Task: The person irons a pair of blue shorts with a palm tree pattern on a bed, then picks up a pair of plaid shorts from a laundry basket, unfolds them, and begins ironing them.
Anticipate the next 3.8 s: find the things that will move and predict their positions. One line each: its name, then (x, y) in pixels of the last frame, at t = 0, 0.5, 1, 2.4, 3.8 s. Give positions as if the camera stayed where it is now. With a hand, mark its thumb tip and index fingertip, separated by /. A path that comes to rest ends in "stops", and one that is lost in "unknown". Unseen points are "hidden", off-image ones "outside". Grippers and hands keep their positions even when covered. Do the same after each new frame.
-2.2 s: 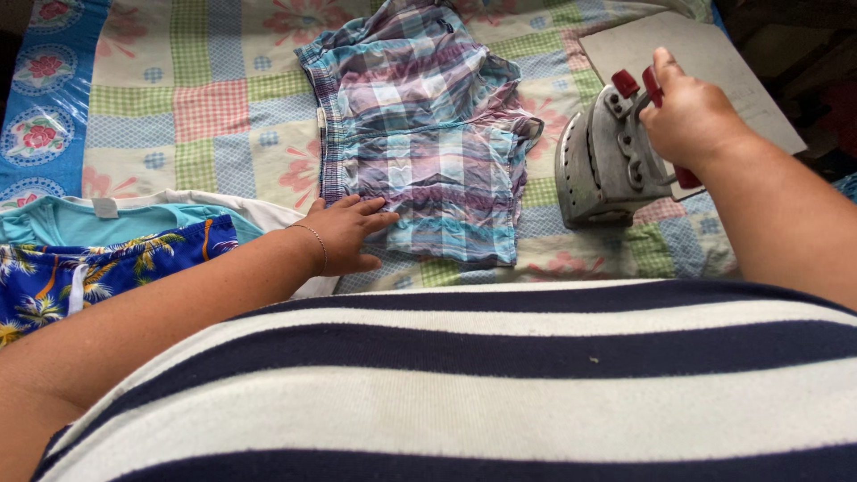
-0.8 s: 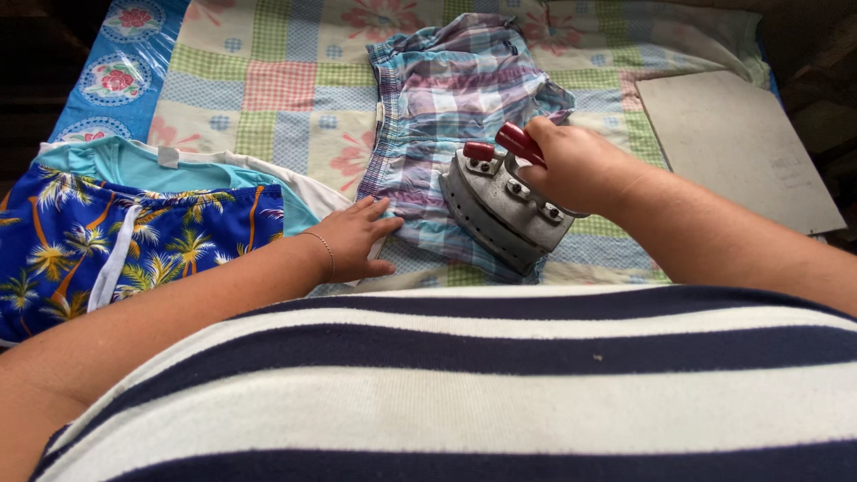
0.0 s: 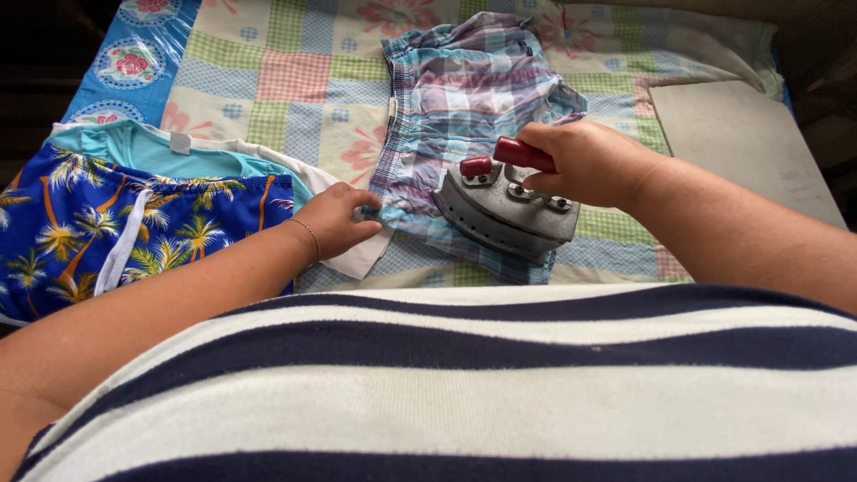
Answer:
metal charcoal iron with red handle: (506, 204) (502, 203) (500, 207) (479, 202) (474, 167)
left hand: (379, 229)/(378, 208) (457, 192)/(448, 159) (463, 182)/(472, 165) (368, 216)/(362, 216) (373, 265)/(404, 219)
right hand: (524, 184)/(527, 157) (518, 187)/(516, 157) (513, 193)/(511, 160) (487, 178)/(495, 156) (477, 136)/(496, 110)

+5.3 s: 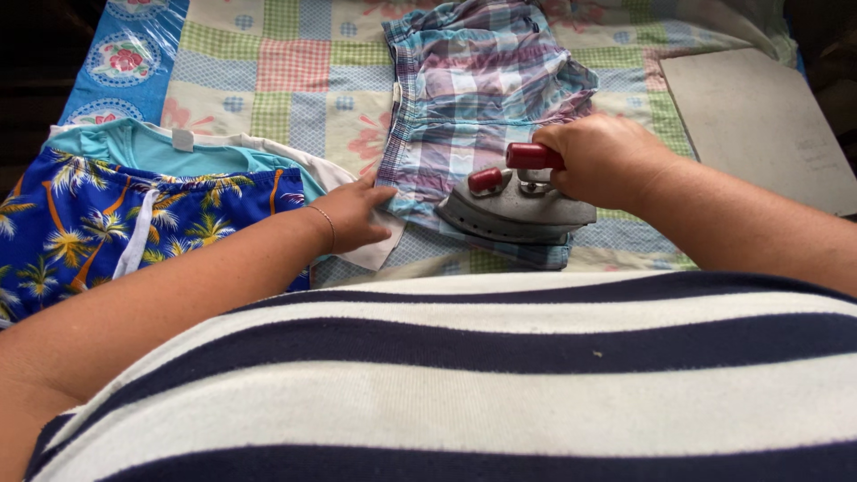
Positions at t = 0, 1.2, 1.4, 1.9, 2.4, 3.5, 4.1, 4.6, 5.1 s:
metal charcoal iron with red handle: (517, 205) (494, 199) (506, 199) (536, 191) (543, 191) (566, 175) (567, 169) (567, 155) (564, 160)
left hand: (389, 237)/(395, 188) (367, 210)/(377, 204) (371, 210)/(373, 206) (383, 216)/(372, 202) (401, 243)/(426, 213) (398, 261)/(424, 225) (398, 267)/(427, 230) (393, 270)/(423, 233) (390, 269)/(420, 231)
right hand: (558, 178)/(546, 164) (526, 174)/(514, 156) (540, 176)/(532, 159) (560, 171)/(574, 148) (587, 162)/(567, 105) (614, 144)/(605, 96) (611, 127)/(620, 84) (609, 110)/(623, 67) (604, 116)/(606, 76)

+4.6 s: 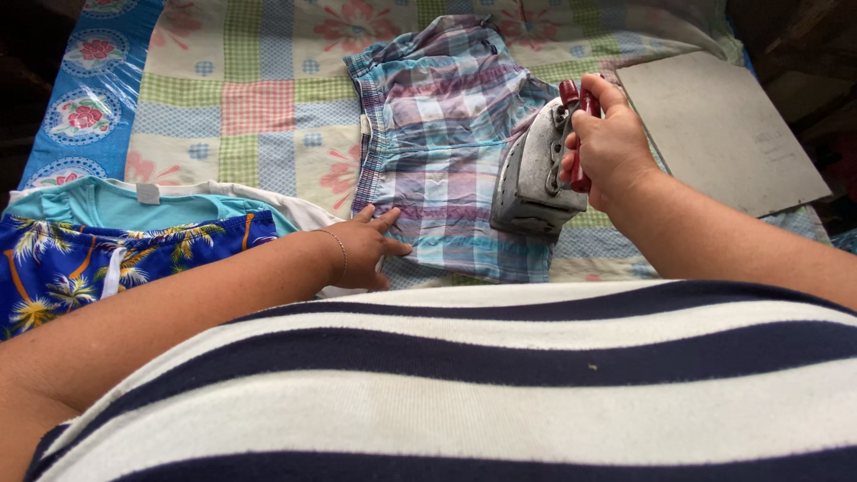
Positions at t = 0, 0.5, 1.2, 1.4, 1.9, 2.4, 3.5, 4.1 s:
metal charcoal iron with red handle: (542, 165) (540, 170) (533, 186) (531, 185) (519, 185) (507, 175) (435, 174) (411, 176)
left hand: (385, 291)/(411, 251) (382, 290)/(408, 249) (380, 292)/(405, 251) (381, 294)/(404, 252) (372, 293)/(393, 256) (361, 287)/(376, 257) (345, 292)/(357, 264) (332, 288)/(340, 254)
right hand: (577, 119)/(586, 78) (572, 126)/(571, 88) (549, 183)/(550, 117) (547, 180)/(550, 115) (534, 178)/(534, 108) (530, 168)/(515, 100) (455, 166)/(419, 102) (431, 167)/(387, 104)

